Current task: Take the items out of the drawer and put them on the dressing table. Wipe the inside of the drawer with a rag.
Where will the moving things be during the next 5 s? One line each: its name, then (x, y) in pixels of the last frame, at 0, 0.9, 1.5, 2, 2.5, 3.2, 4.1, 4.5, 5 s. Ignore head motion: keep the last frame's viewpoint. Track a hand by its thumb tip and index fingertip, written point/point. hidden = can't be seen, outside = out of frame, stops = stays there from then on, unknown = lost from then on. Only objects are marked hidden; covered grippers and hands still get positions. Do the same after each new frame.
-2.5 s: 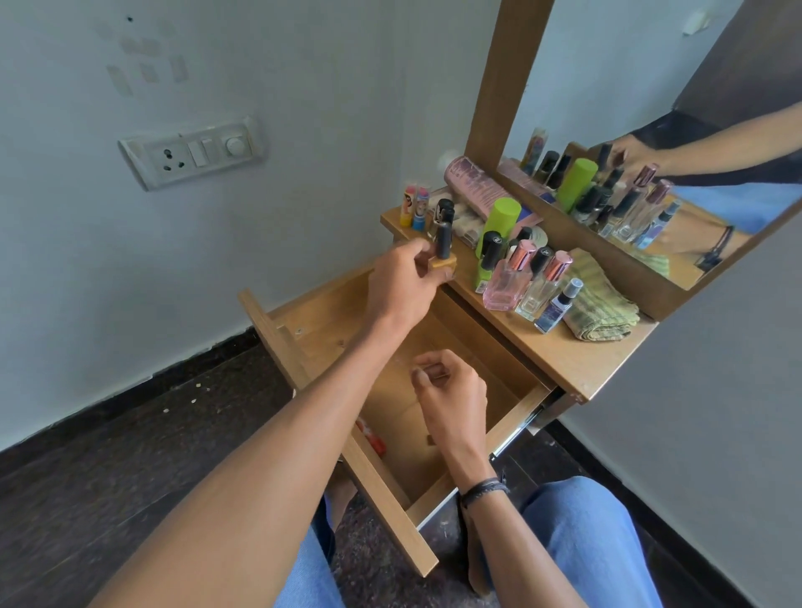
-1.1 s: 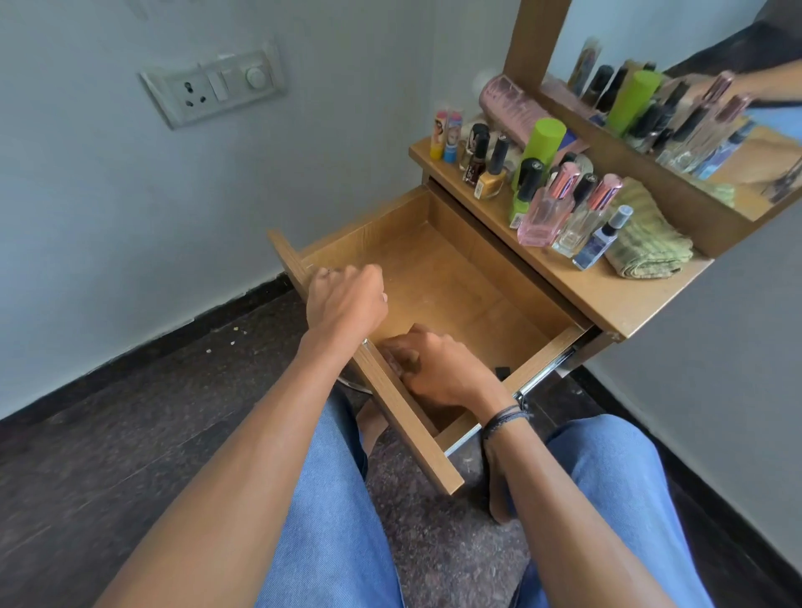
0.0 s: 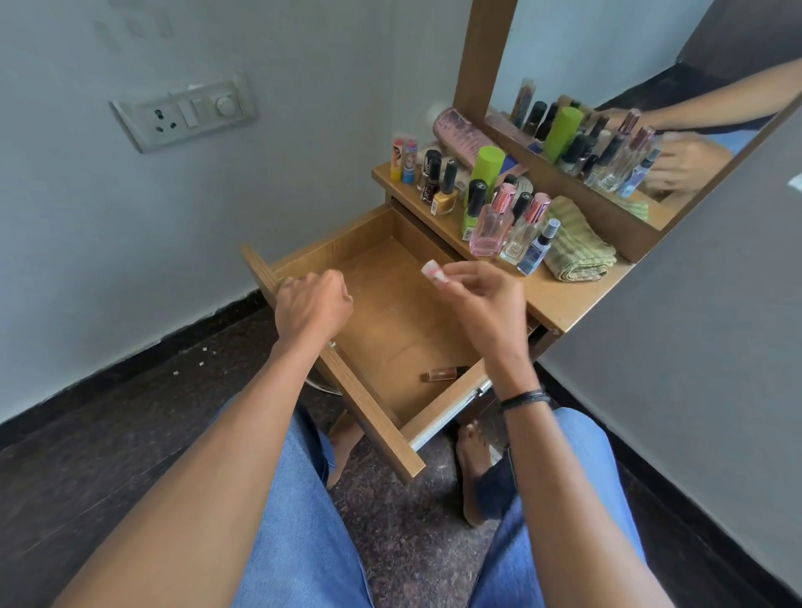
pink lip balm tube with red base: (436, 273) (576, 287) (566, 272) (555, 269) stops
small lip gloss with black cap: (444, 374) (459, 361) (457, 315) (488, 262) (523, 260) stops
green checked rag: (576, 243) (576, 243) (576, 243) (576, 243) (576, 243) (576, 243) (646, 272) (606, 383) (455, 331)
left hand: (342, 293)/(340, 295) (429, 369)/(452, 353) (454, 323)/(449, 317) (489, 278)/(479, 264) (523, 272)/(511, 259) (484, 317)/(483, 303) (424, 363)/(420, 341) (380, 327)/(408, 311) (321, 328)/(310, 285)
right hand: (434, 268)/(440, 274) (549, 293)/(578, 279) (553, 284)/(569, 259) (529, 287)/(554, 265) (533, 289)/(563, 261) (621, 287)/(620, 265) (655, 290)/(658, 276) (637, 374)/(618, 358) (465, 323)/(458, 309)

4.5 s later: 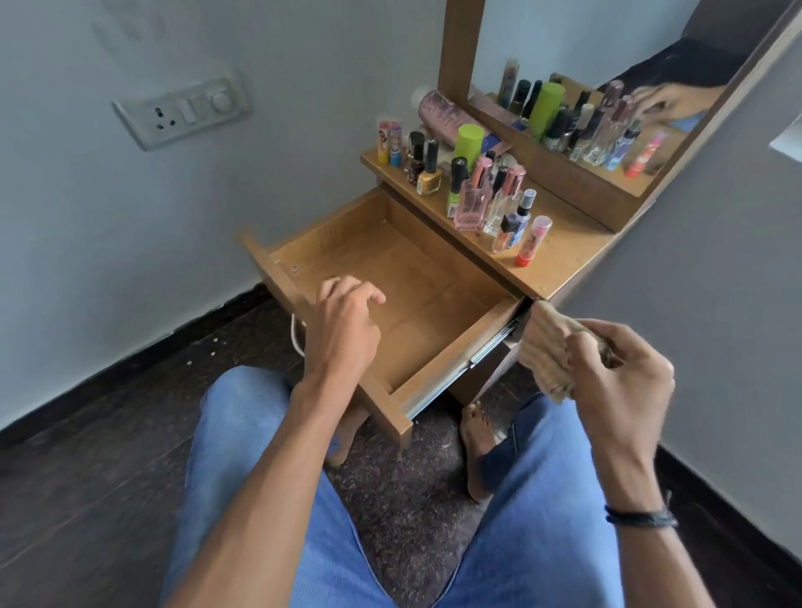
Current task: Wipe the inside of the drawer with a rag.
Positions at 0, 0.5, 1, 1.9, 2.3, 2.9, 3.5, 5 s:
green checked rag: (556, 347) (416, 310) (375, 318) (317, 297) (354, 259) (322, 316) (330, 316) (354, 255)
left hand: (354, 314)/(380, 297) (299, 318)/(287, 279) (285, 303)/(239, 280) (278, 299)/(239, 284) stops
right hand: (584, 336)/(569, 324) (428, 303)/(424, 291) (367, 344)/(375, 300) (330, 309)/(316, 287) (361, 264)/(354, 242) (331, 331)/(305, 312) (340, 313)/(319, 295) (355, 262)/(356, 241)

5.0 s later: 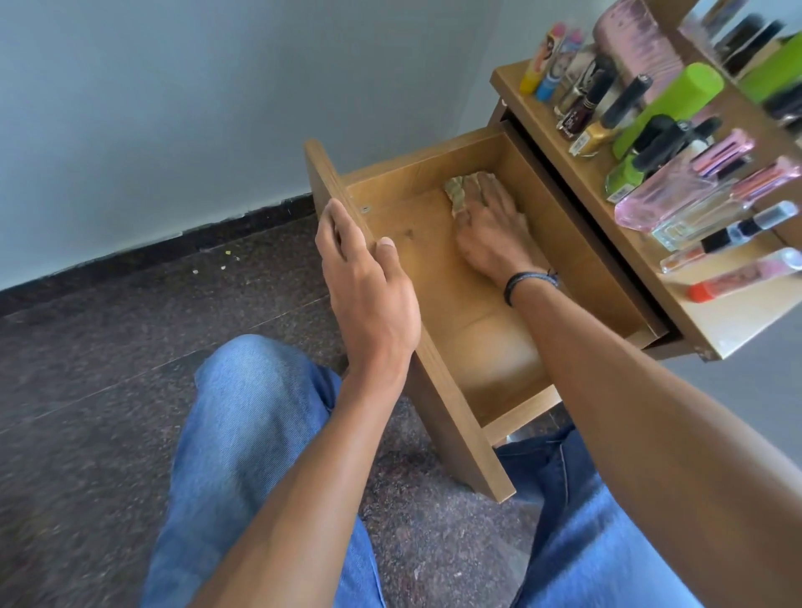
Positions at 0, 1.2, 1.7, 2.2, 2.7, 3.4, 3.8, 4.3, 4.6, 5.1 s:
green checked rag: (466, 198) (533, 293) (475, 331) (539, 297) (478, 347) (521, 355) (473, 356) (430, 286) (401, 246) (482, 215)
right hand: (462, 208)/(467, 178) (536, 294)/(520, 251) (493, 352)/(483, 332) (553, 305)/(540, 284) (493, 359)/(489, 350) (536, 325)/(547, 339) (470, 350)/(488, 357) (424, 296)/(398, 276) (394, 250)/(375, 229) (475, 210)/(475, 189)

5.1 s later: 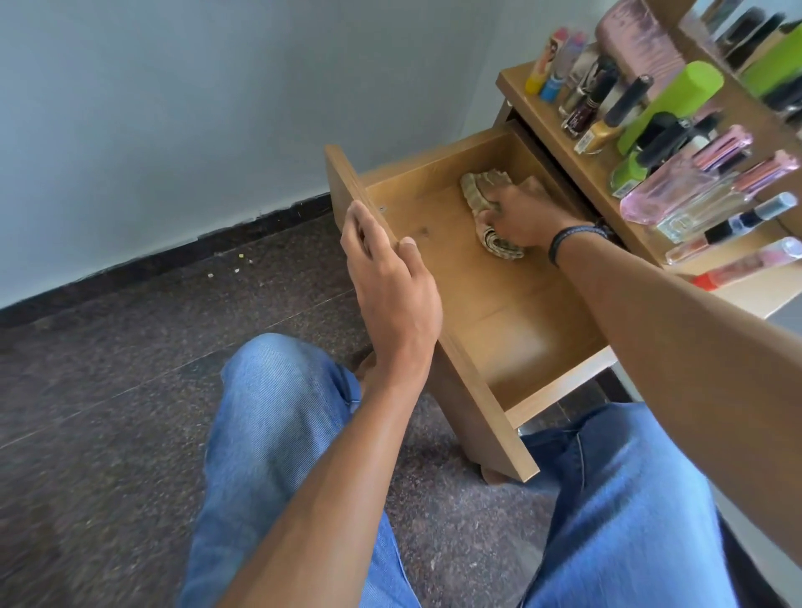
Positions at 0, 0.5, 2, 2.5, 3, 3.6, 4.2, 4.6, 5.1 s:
green checked rag: (490, 213) (407, 228) (470, 340) (542, 300) (510, 277) (554, 299) (472, 340) (524, 270) (481, 207)
right hand: (483, 209)/(482, 188) (403, 247)/(388, 218) (484, 366)/(444, 323) (541, 313)/(522, 272) (528, 288)/(505, 266) (549, 309)/(537, 287) (493, 358)/(472, 317) (534, 263)/(521, 256) (490, 208)/(475, 191)

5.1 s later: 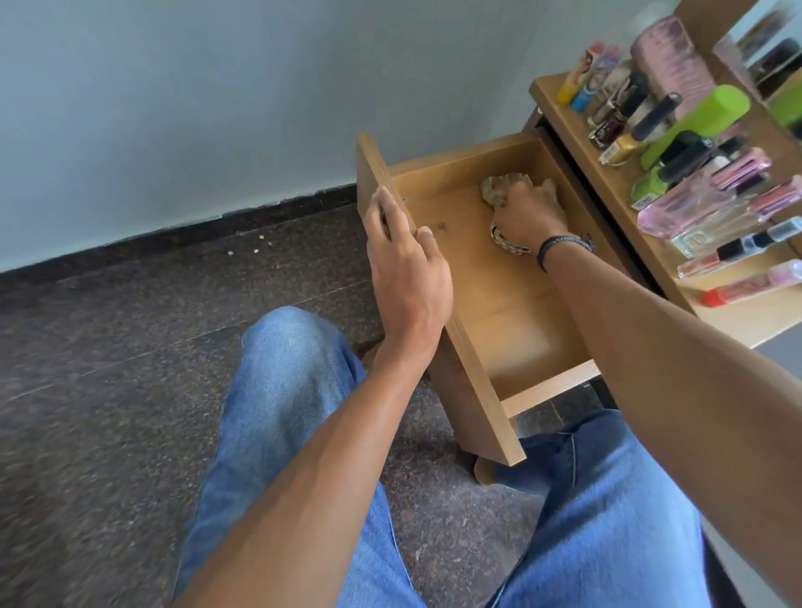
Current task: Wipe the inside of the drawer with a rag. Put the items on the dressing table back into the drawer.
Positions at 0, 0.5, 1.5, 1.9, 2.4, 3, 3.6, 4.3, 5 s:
green checked rag: (501, 208) (428, 214) (481, 342) (564, 297) (520, 323) (567, 334) outside (788, 264) (793, 275)
left hand: (415, 228)/(377, 190) (415, 227)/(377, 188) (414, 230)/(375, 190) (415, 229)/(374, 189) (415, 230)/(376, 191) (419, 230)/(366, 187) (545, 287)/(559, 221) (534, 298)/(538, 230) (529, 305)/(534, 251)
right hand: (511, 210)/(497, 193) (416, 243)/(408, 216) (491, 351)/(480, 337) (570, 307)/(545, 283) (534, 332)/(526, 318) (569, 346)/(579, 294) outside outside outside

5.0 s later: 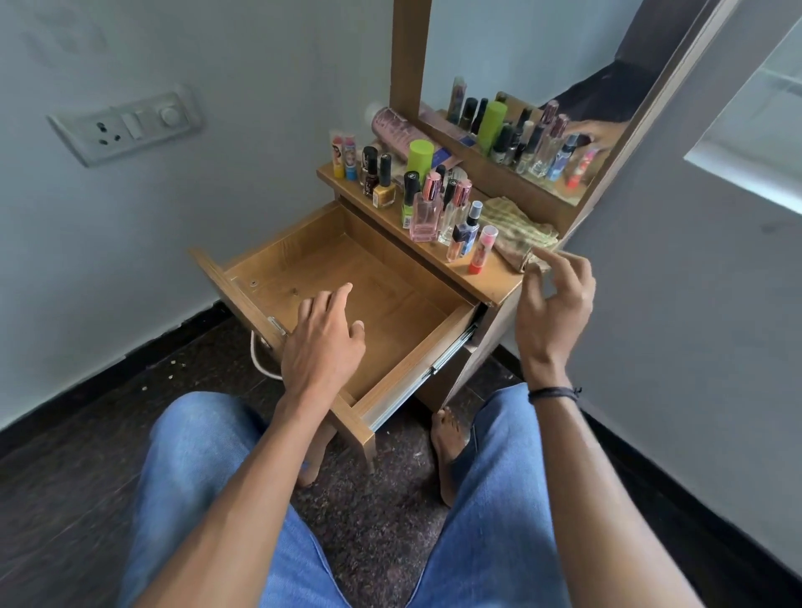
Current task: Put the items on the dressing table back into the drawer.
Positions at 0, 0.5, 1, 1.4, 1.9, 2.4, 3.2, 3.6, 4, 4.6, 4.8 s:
pink glass perfume bottle: (426, 211) (426, 211) (426, 211) (428, 210) (428, 213) (416, 219) (363, 363) (364, 372) (365, 374) (362, 382) (362, 382)
left hand: (356, 320)/(344, 281) (355, 322)/(352, 303) (409, 212)/(405, 170) (425, 223)/(416, 190) (433, 222)/(418, 201) (417, 225)/(401, 184) (369, 355)/(354, 341) (363, 386)/(366, 356) (358, 387)/(376, 367) (324, 365)/(370, 346) (327, 363)/(359, 353)
right hand: (536, 269)/(532, 251) (457, 315)/(448, 298) (445, 322)/(435, 308) (440, 325)/(431, 312) (437, 325)/(427, 312) (442, 323)/(430, 313) (425, 334)/(414, 332) (425, 334)/(413, 332) (425, 334)/(413, 334) (435, 328)/(423, 322) (472, 316)/(467, 297)

